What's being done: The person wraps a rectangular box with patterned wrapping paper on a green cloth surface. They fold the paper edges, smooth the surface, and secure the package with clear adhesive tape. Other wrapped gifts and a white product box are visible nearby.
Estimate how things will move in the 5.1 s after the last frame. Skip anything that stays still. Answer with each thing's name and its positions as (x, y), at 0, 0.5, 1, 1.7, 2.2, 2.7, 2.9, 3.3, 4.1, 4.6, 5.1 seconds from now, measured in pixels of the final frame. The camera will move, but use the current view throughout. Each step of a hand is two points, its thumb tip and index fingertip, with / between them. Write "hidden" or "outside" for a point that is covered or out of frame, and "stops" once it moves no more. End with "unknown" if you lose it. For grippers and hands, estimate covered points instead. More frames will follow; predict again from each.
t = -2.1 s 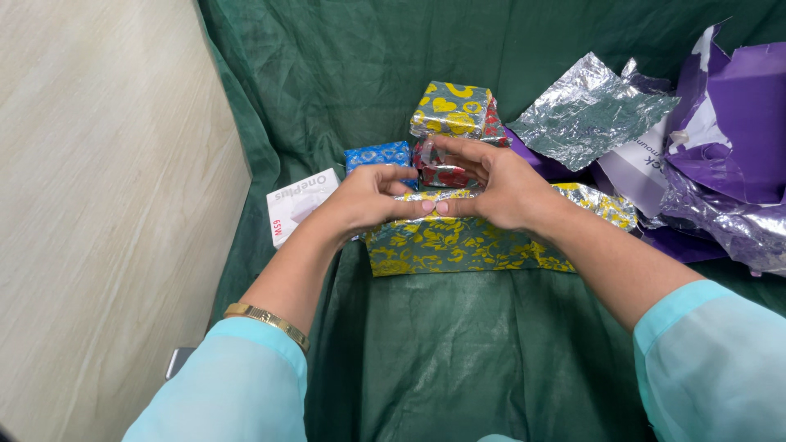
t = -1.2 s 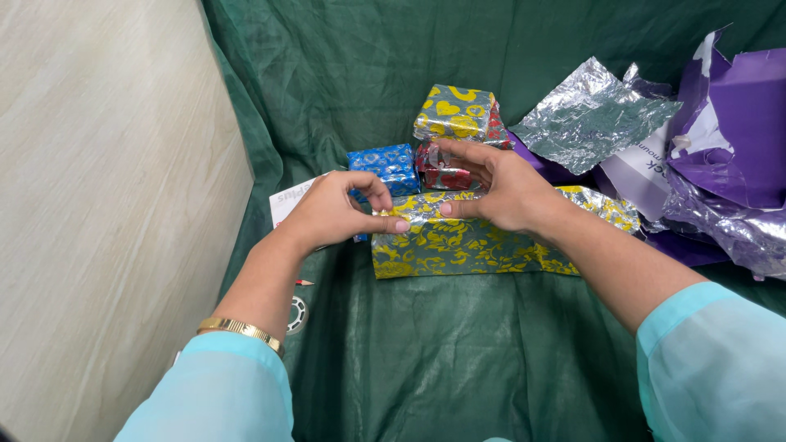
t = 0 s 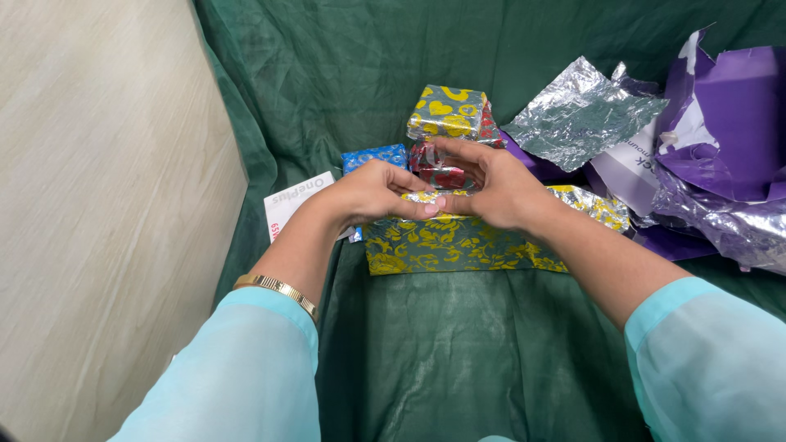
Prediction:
long box wrapped in yellow floral foil: (489, 233) (488, 233) (486, 235) (484, 234) (478, 235) stops
strip of clear tape: (429, 151) (448, 171) (467, 219) (466, 233) (441, 235) (448, 218) (448, 221) (450, 233) (452, 228) stops
right hand: (438, 212)/(433, 141) (457, 159)/(450, 160) (469, 208)/(469, 213) (464, 223)/(482, 195) (439, 230)/(434, 185) (450, 215)/(438, 168) (446, 222)/(438, 171) (449, 235)/(431, 188) (451, 214)/(453, 195) (455, 198)/(450, 179) (452, 198)/(453, 194)

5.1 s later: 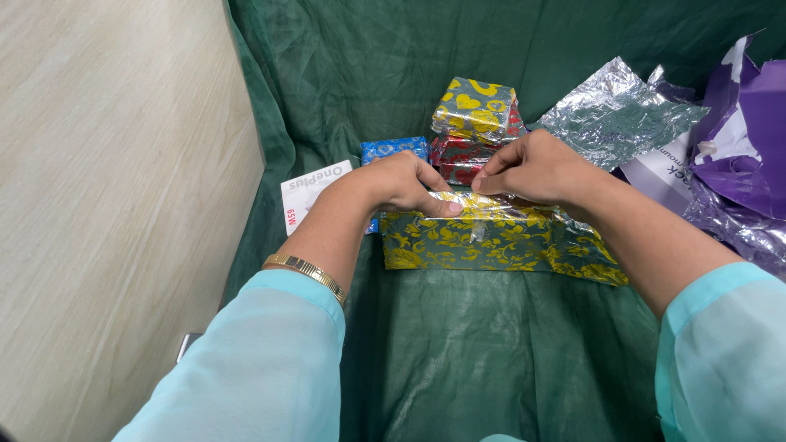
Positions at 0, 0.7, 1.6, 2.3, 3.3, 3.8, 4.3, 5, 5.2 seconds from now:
long box wrapped in yellow floral foil: (499, 233) (497, 232) (507, 232) (505, 232) (509, 220) stops
white OnePlus charger box: (316, 195) (316, 195) (316, 195) (316, 195) (317, 206) (329, 210) (328, 209) (333, 201) (333, 201)
strip of clear tape: hidden hidden hidden hidden hidden hidden hidden (413, 58) (485, 82)
left hand: (455, 220)/(448, 195) (458, 214)/(448, 195) (457, 214)/(447, 192) (360, 89)/(386, 122) (326, 239)/(307, 214) (317, 233)/(303, 231) (310, 208)/(309, 213) (387, 71)/(370, 81) (483, 89)/(467, 92)
right hand: (479, 191)/(480, 187) (473, 183)/(492, 200) (478, 254)/(475, 184) (476, 236)/(493, 156) (349, 207)/(332, 193) (362, 245)/(335, 221) (364, 250)/(333, 223) (421, 65)/(399, 92) (499, 72)/(492, 74)

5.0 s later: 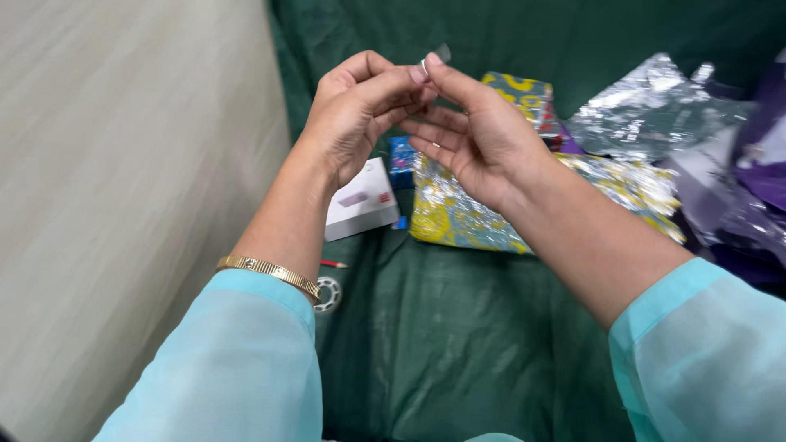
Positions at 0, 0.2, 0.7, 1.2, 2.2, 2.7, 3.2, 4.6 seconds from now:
long box wrapped in yellow floral foil: (534, 203) (534, 203) (526, 196) (514, 205) (510, 205) (513, 205) (515, 206) (516, 217)
strip of clear tape: (436, 58) (505, 81) (602, 117) (548, 211) (592, 196) (582, 194) (602, 185) (569, 195)
left hand: (411, 70)/(395, 80) (502, 88)/(487, 90) (518, 199)/(513, 149) (492, 234)/(511, 143) (505, 218)/(498, 166) (504, 220)/(506, 162) (501, 222)/(511, 164) (533, 190)/(507, 187)
right hand: (444, 65)/(420, 91) (518, 71)/(511, 74) (610, 116)/(608, 118) (548, 214)/(544, 214) (593, 213)/(630, 116) (590, 202)/(641, 103) (605, 183)/(617, 117) (569, 200)/(573, 188)

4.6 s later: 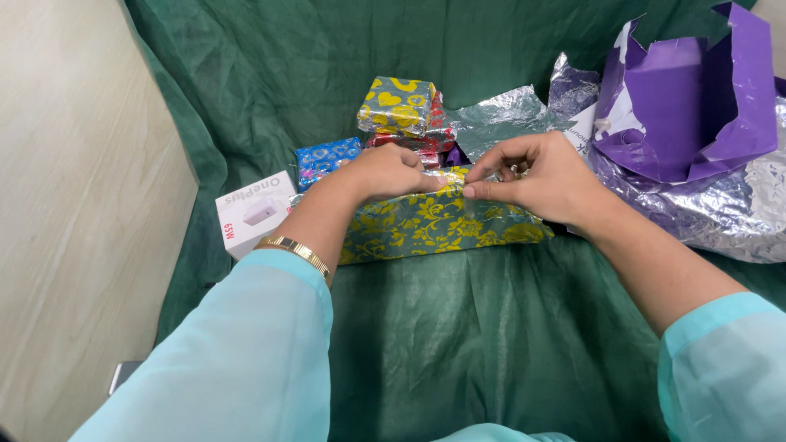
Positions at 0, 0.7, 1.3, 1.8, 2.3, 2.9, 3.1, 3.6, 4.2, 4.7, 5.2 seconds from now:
long box wrapped in yellow floral foil: (424, 216) (422, 215) (422, 214) (421, 214) (419, 212) (419, 212) (421, 214) (421, 213) (419, 217) (420, 222) (435, 187)
strip of clear tape: (468, 190) (464, 183) (460, 177) (461, 175) (462, 177) (462, 178) (462, 175) hidden hidden hidden hidden
left hand: (440, 188)/(419, 187) (441, 186)/(420, 184) (443, 189)/(423, 180) (442, 192)/(423, 182) (441, 189)/(418, 189) (441, 191)/(419, 191) (442, 192)/(418, 192) (439, 188)/(417, 189) (439, 190)/(420, 187) (441, 199)/(421, 195) (295, 110)/(298, 94)
right hand: (468, 195)/(471, 183) (462, 193)/(461, 170) (459, 185)/(457, 165) (460, 187)/(466, 142) (463, 183)/(467, 170) (462, 184)/(461, 166) (459, 175)/(466, 167) (459, 207)/(464, 170) (454, 222)/(461, 152) (450, 219)/(453, 175) (465, 191)/(481, 153)

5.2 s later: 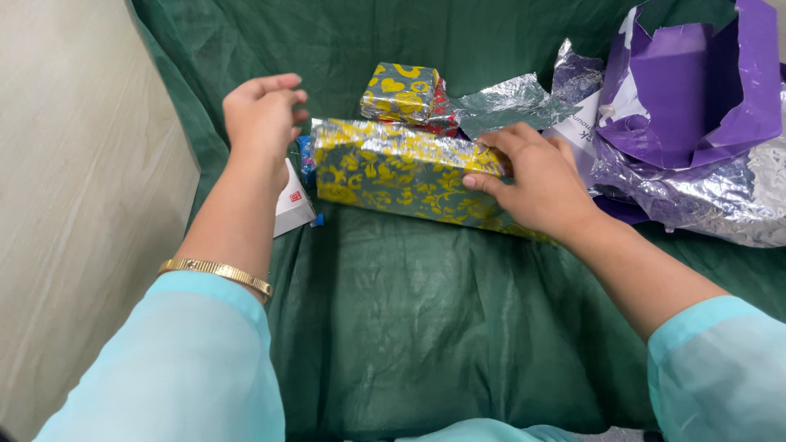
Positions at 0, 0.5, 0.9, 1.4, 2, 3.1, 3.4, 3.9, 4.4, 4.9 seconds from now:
long box wrapped in yellow floral foil: (436, 178) (449, 143) (479, 200) (469, 232) (464, 230) (462, 231) (456, 236) (453, 243) (476, 187) (423, 210)
left hand: (293, 99)/(296, 81) (397, 184)/(407, 185) (424, 248)/(427, 223) (412, 253)/(412, 251) (426, 284)/(416, 243) (415, 292)/(406, 242) (412, 252)/(410, 255) (429, 258)/(410, 245) (384, 174)/(369, 136) (323, 179)/(346, 182)
right hand: (466, 182)/(483, 143) (500, 134)/(481, 149) (489, 218)/(471, 217) (482, 233)/(528, 192) (493, 211)/(502, 186) (435, 274)/(431, 230) (448, 247)/(453, 211) (476, 214)/(506, 190) (544, 135)/(479, 138) (473, 214)/(456, 182)

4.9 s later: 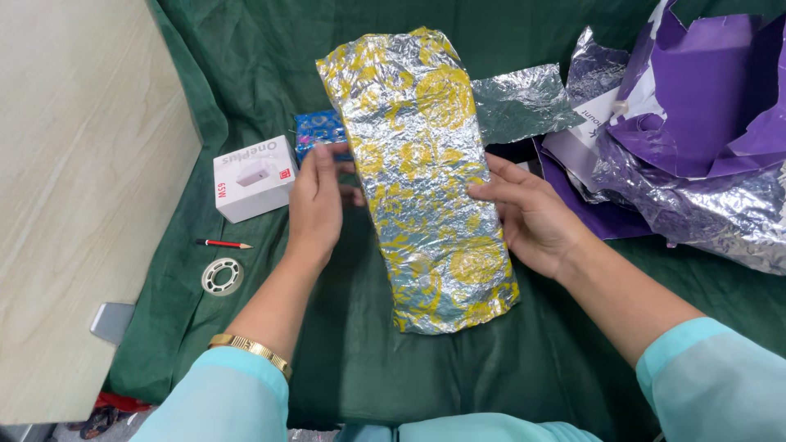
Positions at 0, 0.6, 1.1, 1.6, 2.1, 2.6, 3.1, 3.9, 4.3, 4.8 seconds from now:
long box wrapped in yellow floral foil: (424, 182) (458, 180) (466, 200) (434, 131) (418, 221) (418, 221) (425, 209) (432, 207) stops
left hand: (324, 144)/(349, 148) (401, 202)/(404, 203) (411, 243)/(410, 233) (400, 207)/(387, 159) (367, 197)/(365, 180) (363, 235)/(378, 193) (374, 271)/(391, 260) (398, 293)/(411, 288) (415, 288)/(417, 283) (414, 235)/(388, 218)
right hand: (475, 189)/(462, 155) (500, 172)/(498, 152) (503, 198)/(529, 176) (483, 178)/(497, 130) (493, 203)/(491, 183) (453, 230)/(466, 193) (421, 276)/(415, 227) (431, 280)/(419, 225) (433, 279)/(418, 229) (427, 271)/(420, 226)

